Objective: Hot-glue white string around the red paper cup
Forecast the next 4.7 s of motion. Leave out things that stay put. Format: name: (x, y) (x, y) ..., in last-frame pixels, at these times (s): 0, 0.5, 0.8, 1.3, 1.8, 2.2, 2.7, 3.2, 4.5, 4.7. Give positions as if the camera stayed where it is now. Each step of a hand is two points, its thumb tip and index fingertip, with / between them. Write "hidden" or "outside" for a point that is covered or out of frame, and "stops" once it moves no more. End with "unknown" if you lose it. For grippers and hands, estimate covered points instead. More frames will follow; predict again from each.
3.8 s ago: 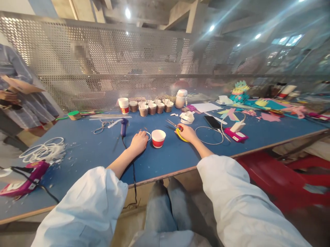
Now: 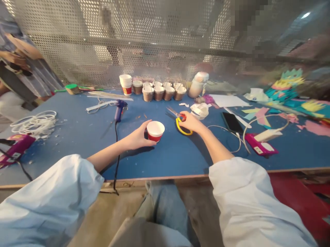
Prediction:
red paper cup: (155, 132) (157, 124) (153, 125) (148, 122) (147, 122) (147, 122) (148, 122) (147, 122) (153, 124) (155, 126)
red and yellow scissors: (180, 121) (175, 119) (173, 118) (167, 126) (167, 126) (167, 126) (166, 126) (171, 122) (177, 120) (177, 120)
left hand: (156, 143)/(153, 121) (161, 134)/(158, 118) (159, 130)/(155, 122) (154, 125)/(148, 116) (152, 126)/(147, 115) (152, 127)/(147, 115) (153, 127)/(147, 115) (149, 126)/(145, 114) (155, 131)/(151, 118) (157, 133)/(153, 119)
right hand: (179, 123)/(179, 114) (176, 120)/(174, 113) (174, 120)/(173, 114) (167, 135)/(163, 121) (169, 134)/(163, 123) (169, 133)/(164, 124) (168, 134)/(163, 123) (171, 127)/(169, 118) (165, 129)/(166, 116) (158, 134)/(161, 118)

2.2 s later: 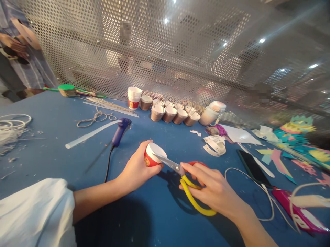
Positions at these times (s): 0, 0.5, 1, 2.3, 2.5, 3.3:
red paper cup: (155, 156) (155, 156) (155, 154) (163, 161) (164, 163) (158, 154)
red and yellow scissors: (186, 174) (186, 175) (192, 167) (202, 168) stops
left hand: (161, 164)/(155, 144) (162, 165)/(155, 144) (158, 162)/(152, 141) (166, 174)/(162, 151) (168, 178)/(163, 153) (160, 167)/(155, 146)
right hand: (185, 181)/(179, 165) (184, 183)/(179, 165) (189, 171)/(186, 156) (181, 174)/(181, 151) (169, 179)/(174, 153) (194, 150)/(191, 153)

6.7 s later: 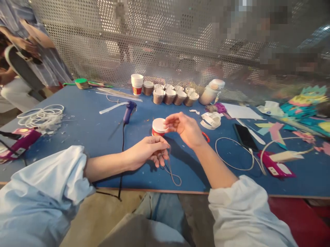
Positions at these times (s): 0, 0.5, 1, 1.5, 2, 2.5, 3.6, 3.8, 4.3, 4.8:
length of off-white string: (171, 168) (179, 138) (187, 142) (187, 153) (186, 146) (178, 128) (148, 134) (147, 141) (174, 157) (169, 141)
left hand: (173, 145)/(168, 149) (168, 144)/(166, 144) (172, 171)/(171, 179) (172, 198)/(175, 213) (168, 161)/(166, 174) (160, 124)/(160, 137) (172, 155)/(167, 166) (175, 184)/(167, 193) (166, 166)/(161, 174) (146, 155)/(143, 158)
right hand: (178, 114)/(168, 121) (192, 120)/(189, 119) (218, 106)/(219, 107) (217, 109)/(218, 111) (208, 113)/(206, 112) (183, 133)/(182, 139) (316, 241)/(323, 241) (240, 191)/(235, 171) (204, 148)/(201, 154) (198, 117)/(198, 122)

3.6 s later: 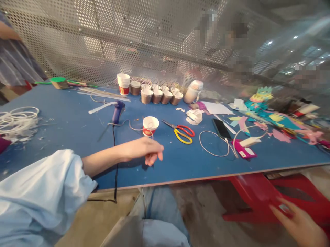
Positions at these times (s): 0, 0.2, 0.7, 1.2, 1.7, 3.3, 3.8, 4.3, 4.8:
length of off-white string: (141, 130) (140, 138) (167, 150) (162, 137) (167, 136) (164, 138) (161, 139) (171, 137) (170, 136)
left hand: (165, 148)/(160, 159) (169, 174)/(162, 183) (159, 159)/(155, 167) (139, 151)/(137, 155) (148, 135)/(149, 137) (147, 150)/(142, 155) (155, 155)/(151, 161) (170, 143)/(167, 144) (168, 140)/(165, 143)
right hand: (270, 199)/(274, 198) (221, 170)/(215, 156) (191, 139)/(189, 145) (184, 113)/(184, 118) (179, 114)/(177, 115) (182, 114)/(179, 117) (178, 115)/(175, 118) (175, 117)/(173, 120) (178, 116)/(176, 119)

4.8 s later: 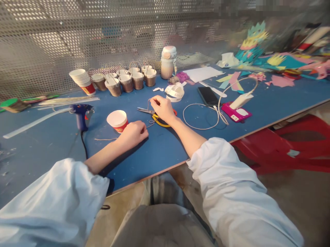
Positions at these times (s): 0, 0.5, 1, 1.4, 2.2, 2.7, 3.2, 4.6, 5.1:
length of off-white string: (150, 124) (151, 124) (152, 119) (151, 124) (140, 130) (136, 132) (136, 131) (115, 128) (108, 136)
left hand: (145, 130)/(144, 134) (143, 123)/(148, 124) (144, 121)/(148, 123) (144, 123)/(145, 126) (68, 161)/(71, 162) outside outside (134, 135)/(135, 140) (132, 141)/(132, 149)
right hand: (151, 100)/(150, 103) (156, 96)/(155, 100) (155, 99)/(153, 101) (154, 99)/(153, 102) (155, 100)/(153, 103) (155, 101)/(154, 103) (154, 101)/(154, 104) (142, 116)/(141, 122) (133, 142)/(122, 139)

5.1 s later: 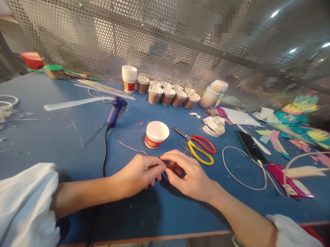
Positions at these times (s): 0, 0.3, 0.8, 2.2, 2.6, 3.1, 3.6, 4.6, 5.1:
red paper cup: (156, 134) (156, 134) (157, 135) (152, 131) (184, 171) outside outside (191, 240) (191, 240)
red and yellow scissors: (196, 145) (196, 145) (196, 145) (196, 145) (196, 145) (196, 145) (196, 145) (194, 143) (211, 139)
length of off-white string: (164, 161) (163, 157) (161, 158) (106, 163) stops
blue hot glue gun: (116, 110) (116, 110) (116, 110) (116, 110) (116, 110) (114, 108) (123, 113) (151, 130) (151, 130)
left hand: (168, 168)/(163, 179) (166, 163)/(158, 174) (150, 140)/(157, 135) (146, 134)/(145, 137) (170, 192)/(177, 192) outside outside outside outside
right hand: (167, 170)/(158, 162) (167, 165)/(163, 166) (170, 149)/(170, 154) (226, 124)/(221, 126) (203, 121)/(203, 119) (103, 115)/(115, 117) unknown

